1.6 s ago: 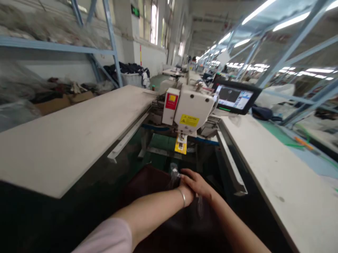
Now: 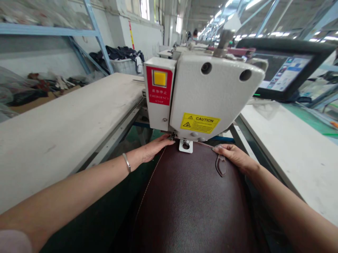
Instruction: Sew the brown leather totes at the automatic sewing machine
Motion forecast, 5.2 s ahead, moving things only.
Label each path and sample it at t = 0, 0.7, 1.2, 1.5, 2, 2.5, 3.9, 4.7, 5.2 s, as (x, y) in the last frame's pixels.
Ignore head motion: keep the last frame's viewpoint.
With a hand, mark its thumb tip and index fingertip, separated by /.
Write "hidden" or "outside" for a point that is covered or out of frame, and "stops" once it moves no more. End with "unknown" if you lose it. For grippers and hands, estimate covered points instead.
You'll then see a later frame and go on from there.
brown leather tote: (193, 200) (190, 192) (188, 193) (189, 191) (189, 194) (189, 197) (185, 186) hidden outside
left hand: (176, 142)/(178, 137) (174, 141)/(177, 139) (175, 144)/(177, 140) (178, 149)/(181, 140) (182, 155)/(179, 138) (182, 155)/(181, 138) (175, 159)/(177, 154) unknown
right hand: (212, 149)/(217, 155) (212, 148)/(217, 154) (211, 148)/(215, 154) (211, 148)/(214, 155) (204, 148)/(204, 151) (199, 147)/(202, 151) (199, 144)/(202, 150) unknown

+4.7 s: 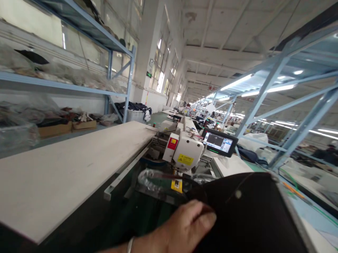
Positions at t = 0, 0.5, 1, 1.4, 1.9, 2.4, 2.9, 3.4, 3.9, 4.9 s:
brown leather tote: (246, 218) (194, 237) (156, 252) (157, 229) (156, 213) (157, 212) (157, 212) (158, 207) (157, 211) (157, 212)

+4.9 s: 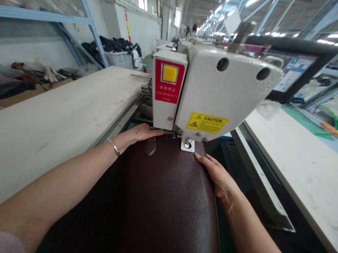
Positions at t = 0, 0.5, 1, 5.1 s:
brown leather tote: (161, 197) (159, 194) (159, 192) outside
left hand: (165, 133)/(158, 133) (165, 133)/(159, 135) (165, 134)/(158, 134) (202, 217)/(186, 208)
right hand: (194, 155)/(193, 153) (194, 155)/(192, 152) (193, 153)/(191, 152) (176, 185)/(183, 188)

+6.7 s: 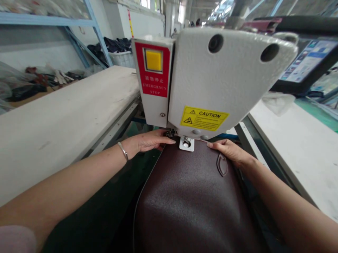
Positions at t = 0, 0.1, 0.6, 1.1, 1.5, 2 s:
left hand: (177, 144)/(181, 136) (177, 143)/(181, 137) (175, 142)/(179, 137) (176, 149)/(183, 136) (178, 152)/(183, 133) (179, 151)/(183, 133)

